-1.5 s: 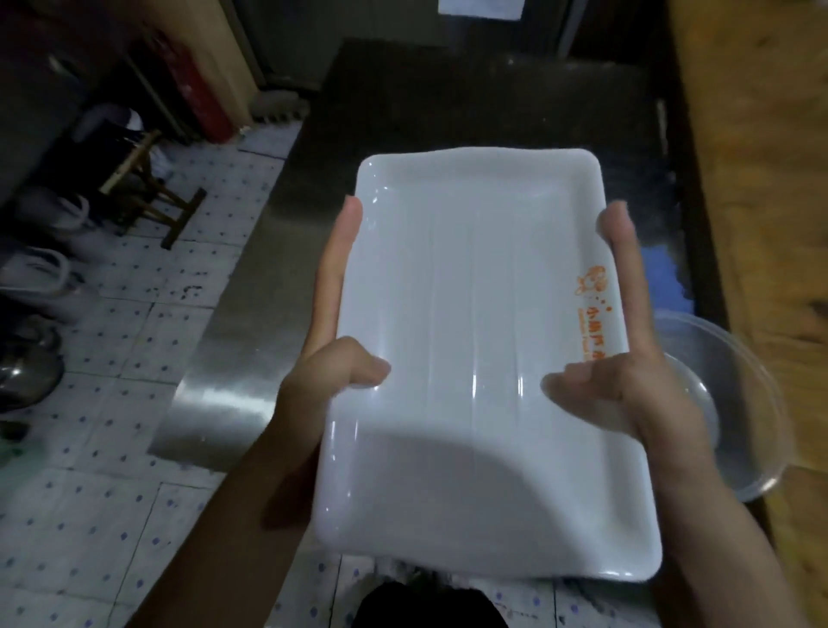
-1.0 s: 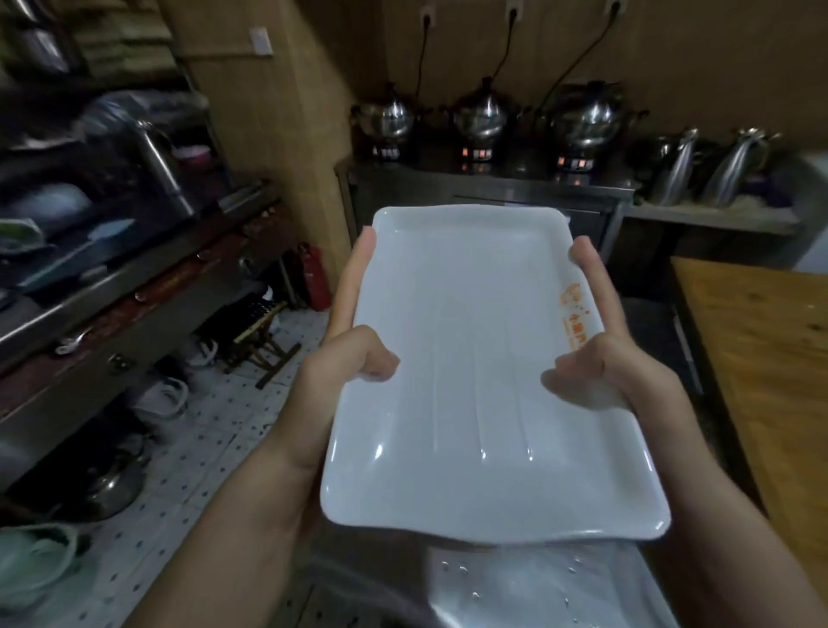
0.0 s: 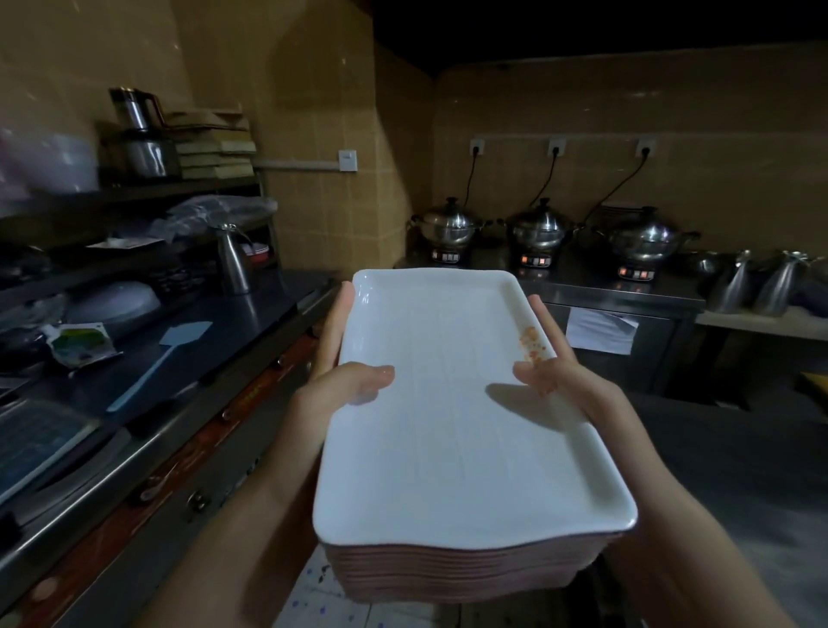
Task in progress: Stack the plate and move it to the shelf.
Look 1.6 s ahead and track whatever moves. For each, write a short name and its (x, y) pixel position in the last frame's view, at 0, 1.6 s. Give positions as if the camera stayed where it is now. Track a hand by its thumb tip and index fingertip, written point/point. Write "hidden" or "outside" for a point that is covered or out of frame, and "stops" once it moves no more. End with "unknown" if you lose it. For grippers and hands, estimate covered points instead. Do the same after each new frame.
stack of white rectangular plates with red edges: (459, 421) (535, 232)
left hand: (406, 354)/(367, 265) (521, 211)/(529, 185)
right hand: (505, 370)/(508, 292) (557, 219)/(575, 200)

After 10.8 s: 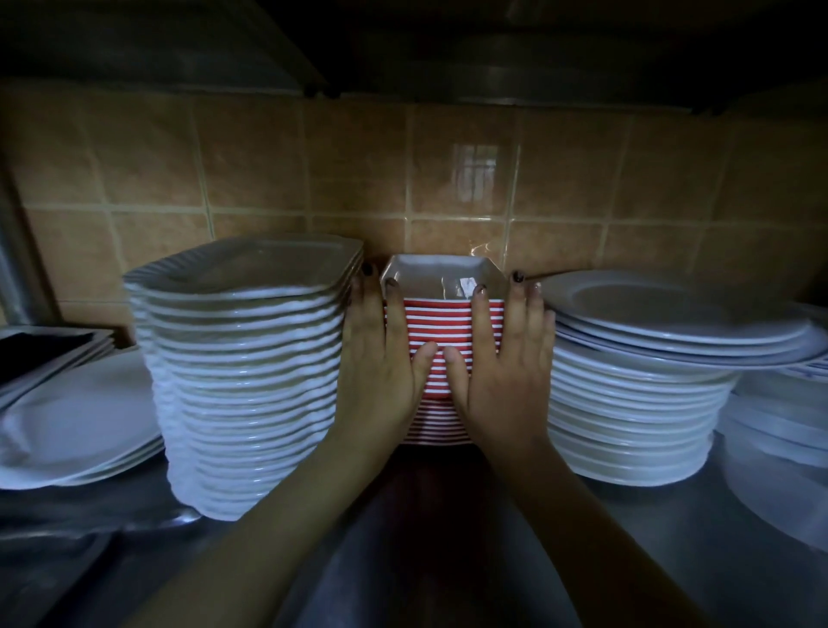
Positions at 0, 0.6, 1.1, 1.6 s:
left hand: (425, 329)/(387, 280) (442, 329)/(401, 272) (439, 328)/(400, 280) (436, 334)/(395, 284)
right hand: (452, 335)/(484, 284) (455, 320)/(489, 287) (455, 321)/(487, 289) (476, 321)/(507, 280)

